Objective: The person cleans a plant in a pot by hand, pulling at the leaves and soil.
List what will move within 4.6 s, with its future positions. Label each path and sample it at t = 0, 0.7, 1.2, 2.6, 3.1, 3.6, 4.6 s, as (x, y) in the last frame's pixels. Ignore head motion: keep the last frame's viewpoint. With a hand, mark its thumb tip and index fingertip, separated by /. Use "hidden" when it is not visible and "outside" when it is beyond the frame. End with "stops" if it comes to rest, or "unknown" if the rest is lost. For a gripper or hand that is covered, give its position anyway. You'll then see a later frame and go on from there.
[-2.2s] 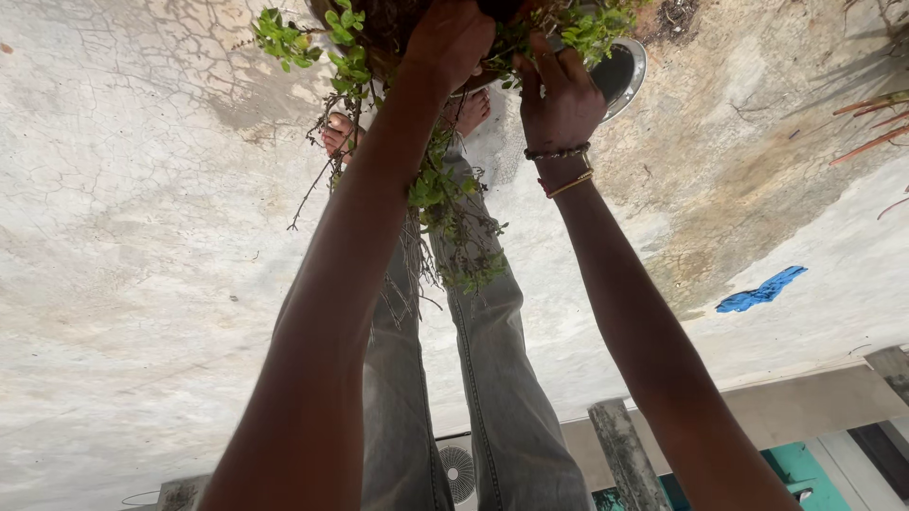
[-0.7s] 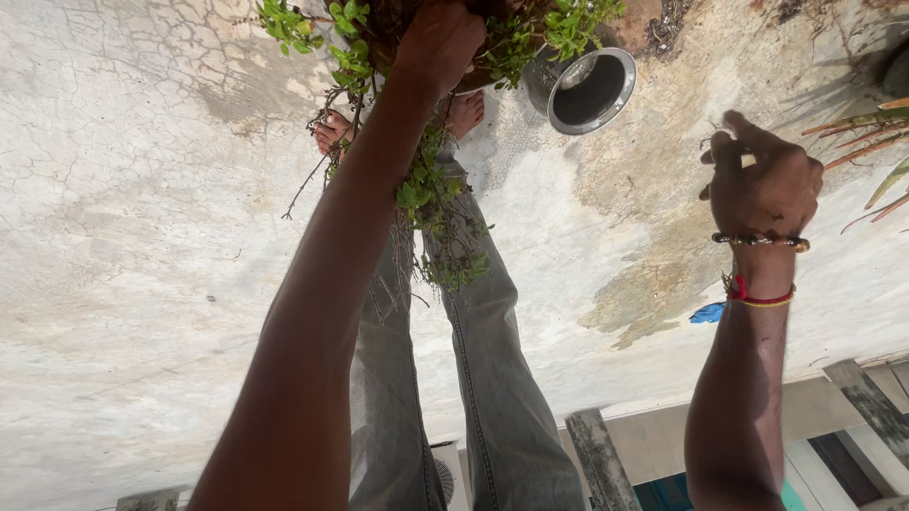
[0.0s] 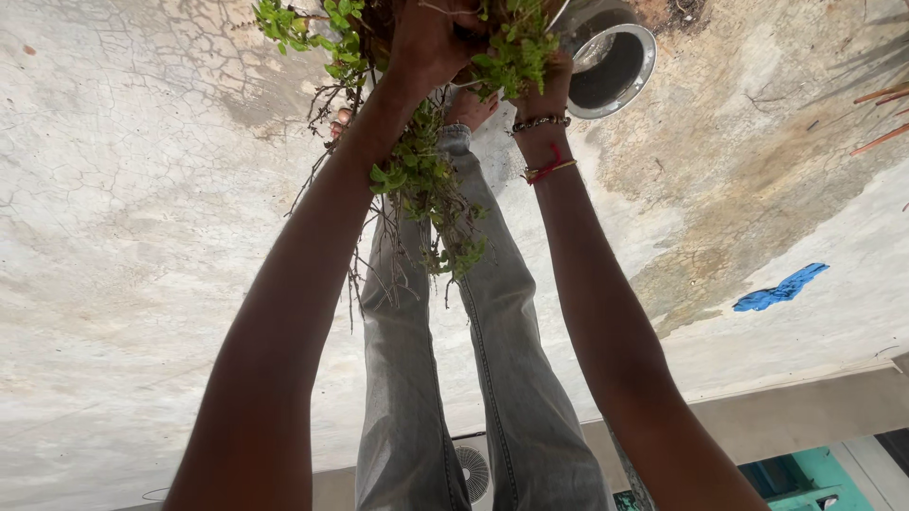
leafy green basil plant: (462, 78) (436, 86) (434, 82) (485, 66) (465, 84) (457, 78) (469, 83)
left hand: (496, 51)/(491, 32) (447, 11)/(453, 10) outside (510, 24)/(512, 8) (525, 35)/(537, 8) (519, 12)/(517, 5) (517, 33)/(522, 13)
right hand: (551, 39)/(533, 34) (487, 30)/(502, 19) (520, 26)/(531, 14) (653, 39)/(681, 28) (531, 29)/(530, 14) (537, 50)/(528, 45) (540, 23)/(537, 13)

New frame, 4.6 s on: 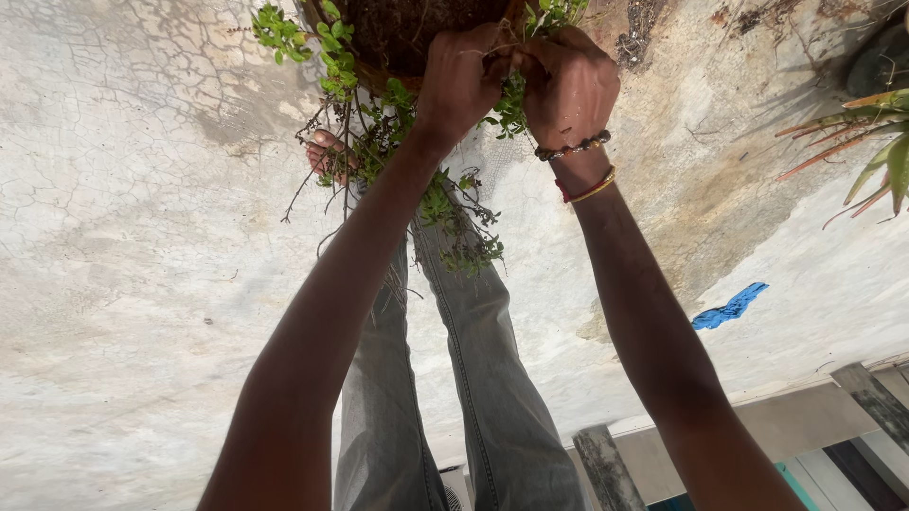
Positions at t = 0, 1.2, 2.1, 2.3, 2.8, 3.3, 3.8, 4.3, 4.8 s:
leafy green basil plant: (462, 99) (470, 106) (479, 85) (480, 88) (471, 86) (467, 94) (467, 92) (468, 98) (455, 105)
left hand: (504, 57)/(510, 39) (476, 78)/(481, 71) (494, 61)/(480, 56) (485, 53)/(470, 52) (474, 40)/(440, 59) (485, 35)/(478, 41) (479, 31)/(459, 39) (496, 32)/(489, 22) (348, 26)/(350, 26)
right hand: (527, 48)/(525, 39) (539, 28)/(571, 11) (771, 49)/(803, 18) unknown

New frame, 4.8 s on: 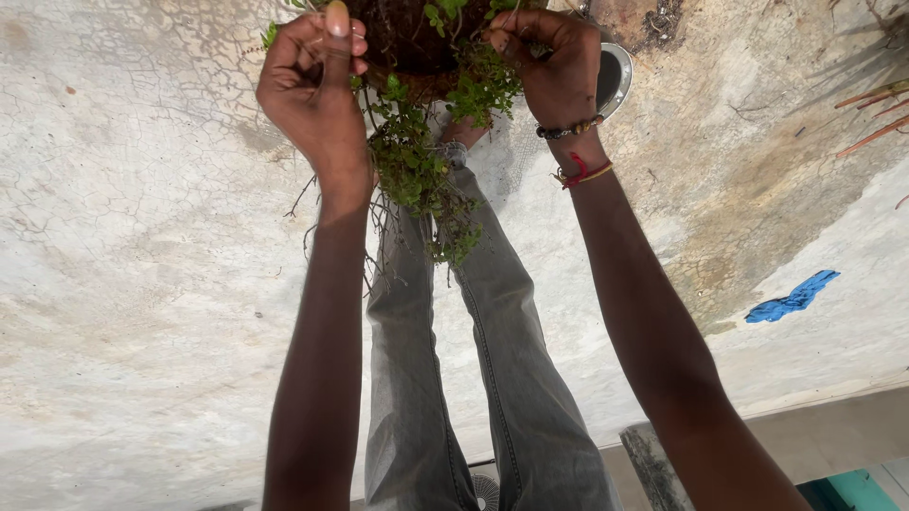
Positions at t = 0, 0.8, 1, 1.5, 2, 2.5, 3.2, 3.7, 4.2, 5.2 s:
leafy green basil plant: (447, 99) (468, 93) (465, 97) (463, 93) (459, 96) (458, 90) (451, 89) (462, 87) (453, 82) (449, 94)
left hand: (329, 29)/(331, 29) (486, 73)/(478, 41) (500, 67)/(488, 41) (490, 51)/(483, 45) (479, 49)/(464, 44) (494, 49)/(482, 62) (461, 51)/(423, 79) (468, 60)/(445, 72) (450, 46)/(454, 45) (474, 60)/(467, 49)
right hand: (497, 33)/(501, 26) (521, 38)/(525, 25) (520, 36)/(528, 19) (506, 41)/(512, 30) (514, 57)/(516, 43) (504, 40)/(509, 23) (906, 148)/(847, 121) (525, 56)/(528, 42) outside/(861, 40) (502, 49)/(500, 39)

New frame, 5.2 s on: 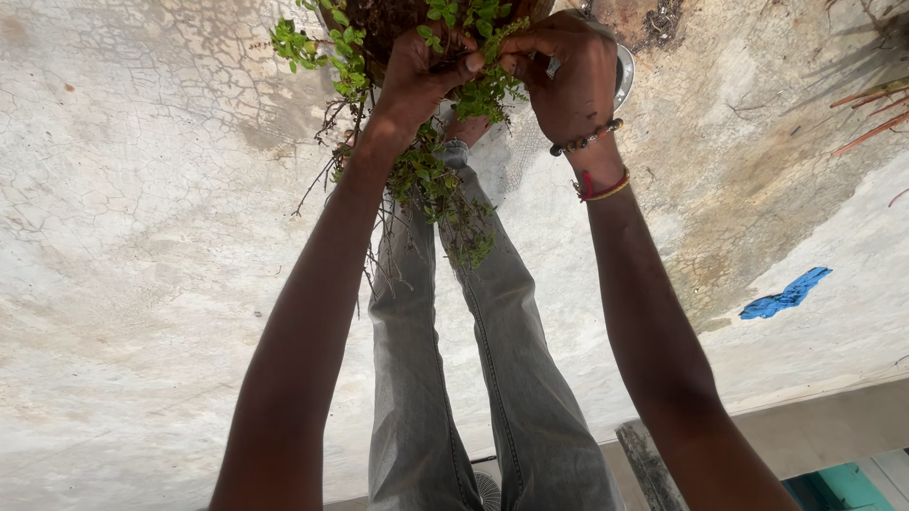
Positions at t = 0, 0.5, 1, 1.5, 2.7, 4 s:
leafy green basil plant: (457, 97) (473, 98) (475, 88) (478, 95) (463, 85) (471, 94)
left hand: (482, 63)/(475, 52) (515, 61)/(504, 51) (506, 50)/(489, 43) (509, 56)/(495, 48) (484, 45)/(470, 40) (499, 103)/(488, 86)
right hand: (512, 52)/(511, 42) (594, 46)/(596, 51) (641, 60)/(637, 59) (545, 60)/(556, 57) (659, 107)/(653, 114) outside

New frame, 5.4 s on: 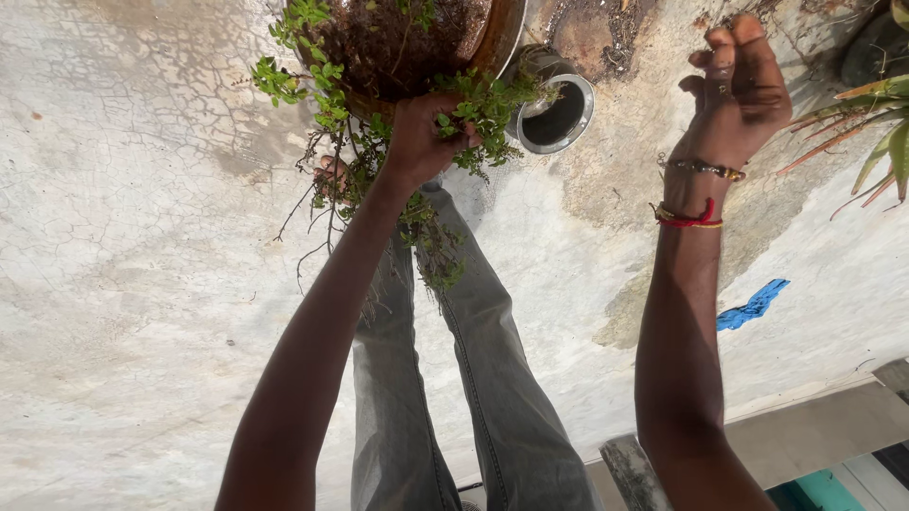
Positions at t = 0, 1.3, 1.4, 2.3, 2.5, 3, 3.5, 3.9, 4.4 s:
left hand: (483, 137)/(472, 115) (448, 137)/(460, 115) (444, 141)/(458, 115) (489, 144)/(471, 88) (462, 107)/(457, 83) (453, 89)/(422, 128) (448, 77)/(445, 74) (467, 92)/(455, 63) (461, 76)/(455, 65)
right hand: (706, 42)/(709, 39) (546, 145)/(525, 127) (542, 156)/(517, 134) (513, 75)/(510, 85) (506, 60)/(497, 74) (478, 81)/(477, 63) (470, 71)/(475, 57) (476, 72)/(480, 55) (489, 67)/(485, 65)

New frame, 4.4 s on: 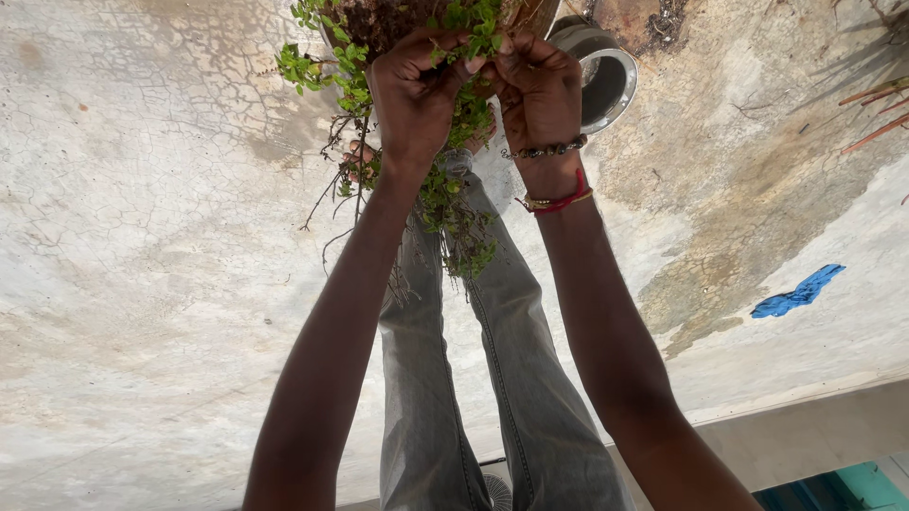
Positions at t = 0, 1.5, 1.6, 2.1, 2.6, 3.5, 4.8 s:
leafy green basil plant: (460, 108) (449, 119) (451, 117) (452, 110) (443, 120) (448, 119) (441, 115)
left hand: (478, 57)/(471, 46) (467, 82)/(457, 67) (460, 83)/(456, 64) (468, 79)/(455, 61) (464, 85)/(476, 62) (449, 88)/(468, 58) (467, 95)/(456, 82)
right hand: (508, 46)/(503, 44) (488, 84)/(500, 67) (469, 83)/(484, 61) (762, 89)/(733, 53) (479, 64)/(495, 45) (461, 58)/(478, 50) (464, 34)/(470, 9)

